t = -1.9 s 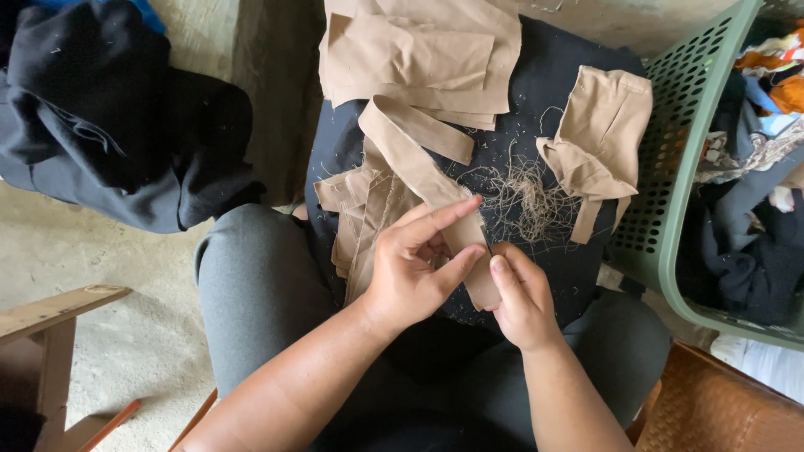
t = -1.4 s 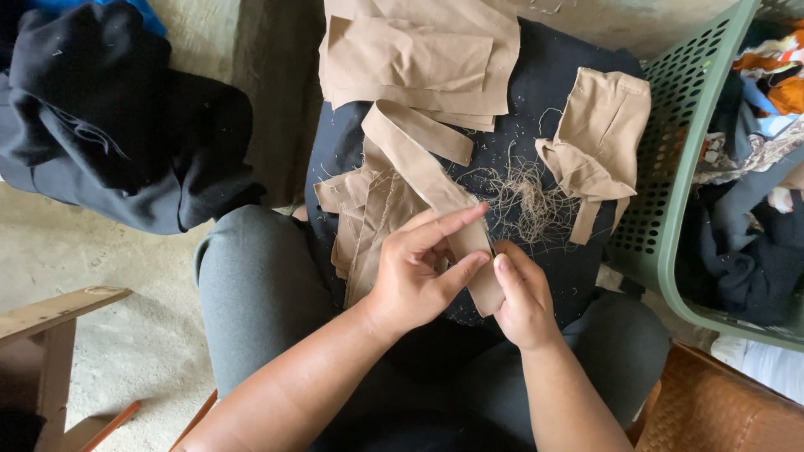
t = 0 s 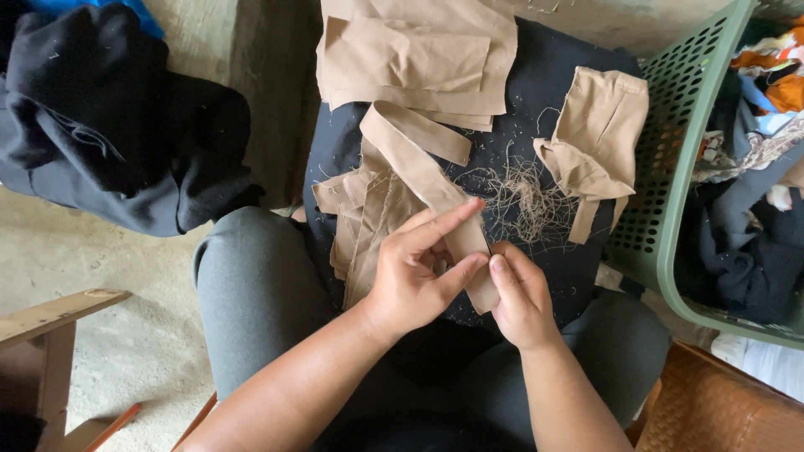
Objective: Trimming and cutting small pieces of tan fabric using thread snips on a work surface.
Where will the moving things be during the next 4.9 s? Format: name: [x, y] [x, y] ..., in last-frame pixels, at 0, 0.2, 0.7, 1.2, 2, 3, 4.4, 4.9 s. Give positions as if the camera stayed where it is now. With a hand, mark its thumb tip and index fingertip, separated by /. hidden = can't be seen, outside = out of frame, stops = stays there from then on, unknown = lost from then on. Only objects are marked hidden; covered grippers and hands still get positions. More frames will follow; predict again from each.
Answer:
metal thread snips: [490, 255] [491, 254] [503, 266] [493, 268] [489, 260] [488, 260] [488, 260] [490, 269]
left hand: [486, 259]/[472, 198] [485, 258]/[473, 197] [466, 240]/[460, 192] [467, 242]/[457, 190] [473, 244]/[460, 196] [472, 246]/[462, 196] [468, 242]/[459, 192] [467, 239]/[457, 191]
right hand: [496, 257]/[476, 272] [498, 257]/[478, 272] [474, 272]/[481, 290] [505, 255]/[472, 269] [497, 259]/[471, 276] stops

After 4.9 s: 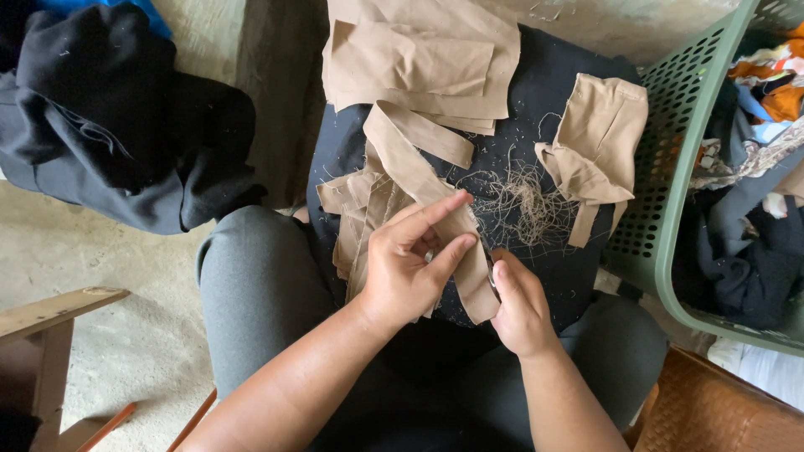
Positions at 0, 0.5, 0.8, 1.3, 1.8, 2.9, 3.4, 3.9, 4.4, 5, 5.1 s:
left hand: [469, 239]/[460, 192] [467, 239]/[458, 195] [470, 241]/[459, 194] [469, 241]/[460, 192] [471, 242]/[461, 193] [475, 248]/[468, 200] [476, 248]/[470, 200] [477, 249]/[471, 199] stops

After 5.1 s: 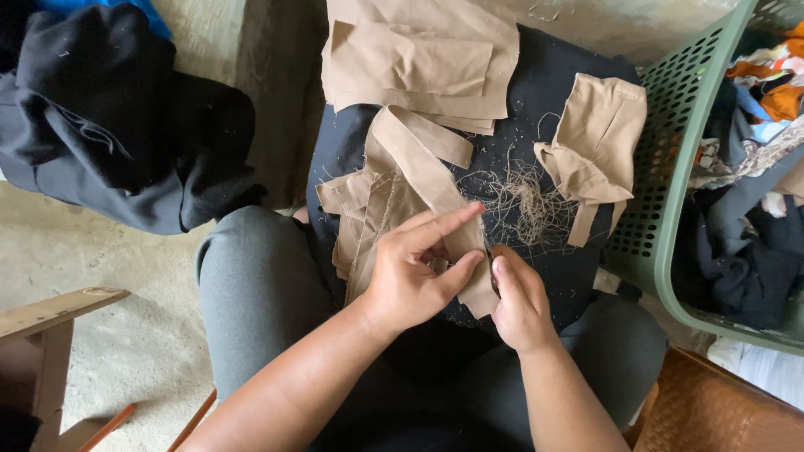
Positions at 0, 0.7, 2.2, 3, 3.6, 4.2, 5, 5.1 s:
long tan fabric strip: [437, 187] [440, 188] [452, 188] [453, 189] [443, 188] stops
metal thread snips: [491, 262] [491, 262] [515, 249] [528, 230] [485, 266] stops
right hand: [499, 254]/[476, 281] [498, 255]/[476, 277] [478, 262]/[484, 236] [515, 245]/[494, 239] [492, 259]/[462, 279] [491, 262]/[464, 278] [491, 262]/[469, 284] [491, 262]/[467, 283]

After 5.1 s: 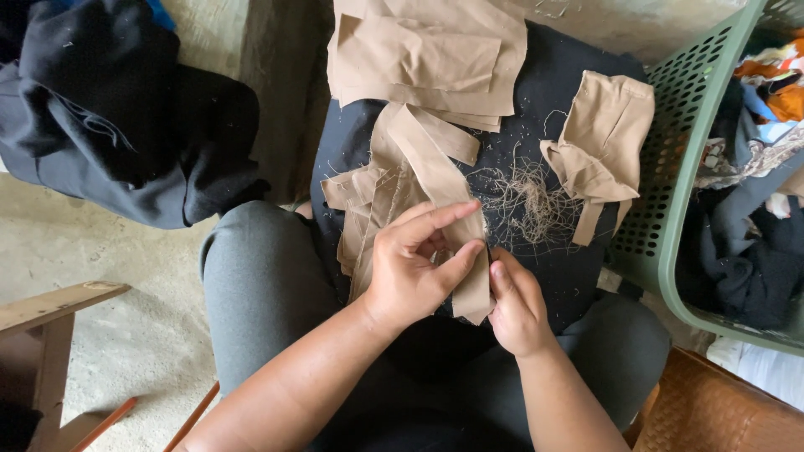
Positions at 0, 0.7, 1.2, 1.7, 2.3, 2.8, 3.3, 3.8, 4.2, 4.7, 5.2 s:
metal thread snips: [489, 262] [488, 262] [492, 263] [492, 261] [491, 260] [492, 260] [494, 261] [497, 260] [496, 260] [495, 258] [511, 263]
left hand: [479, 243]/[471, 204] [479, 243]/[470, 202] [480, 243]/[473, 202] [482, 248]/[476, 206] [480, 248]/[474, 206] [480, 248]/[474, 206] [483, 251]/[479, 209] stops
right hand: [496, 259]/[473, 281] [497, 260]/[479, 285] [498, 254]/[475, 280] [497, 250]/[473, 276] [498, 255]/[480, 279] [498, 256]/[480, 280] [503, 256]/[479, 280] [504, 253]/[476, 276] [503, 256]/[479, 277] [504, 258]/[481, 277] [477, 272]/[478, 277]

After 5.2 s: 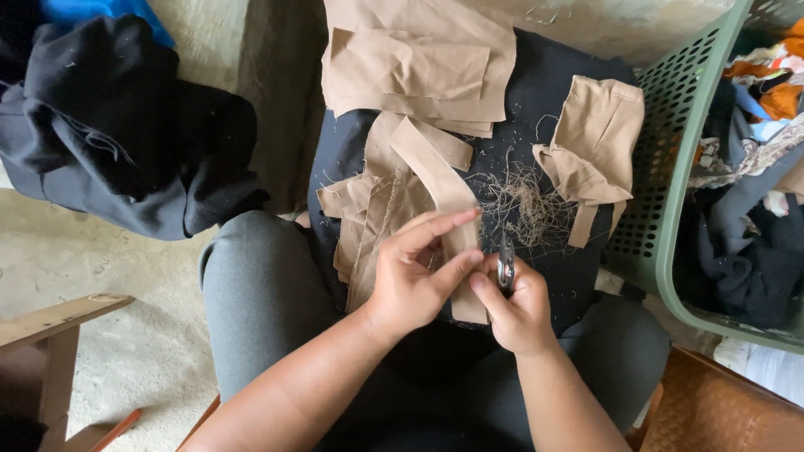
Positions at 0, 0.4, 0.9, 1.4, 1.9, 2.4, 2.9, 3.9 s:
metal thread snips: [505, 266] [497, 268] [484, 272] [483, 272] [483, 269] [483, 267] [483, 264] [535, 227]
left hand: [480, 256]/[470, 211] [461, 237]/[452, 199] [467, 243]/[461, 211] [464, 240]/[457, 210] [461, 240]/[454, 209] [462, 240]/[453, 206] [461, 241]/[454, 208] [462, 241]/[451, 200]
right hand: [472, 275]/[473, 281] [473, 280]/[476, 292] [493, 267]/[470, 296] [489, 267]/[469, 296] [490, 267]/[474, 297] [490, 267]/[476, 298] [491, 266]/[480, 297] [543, 234]/[523, 222]

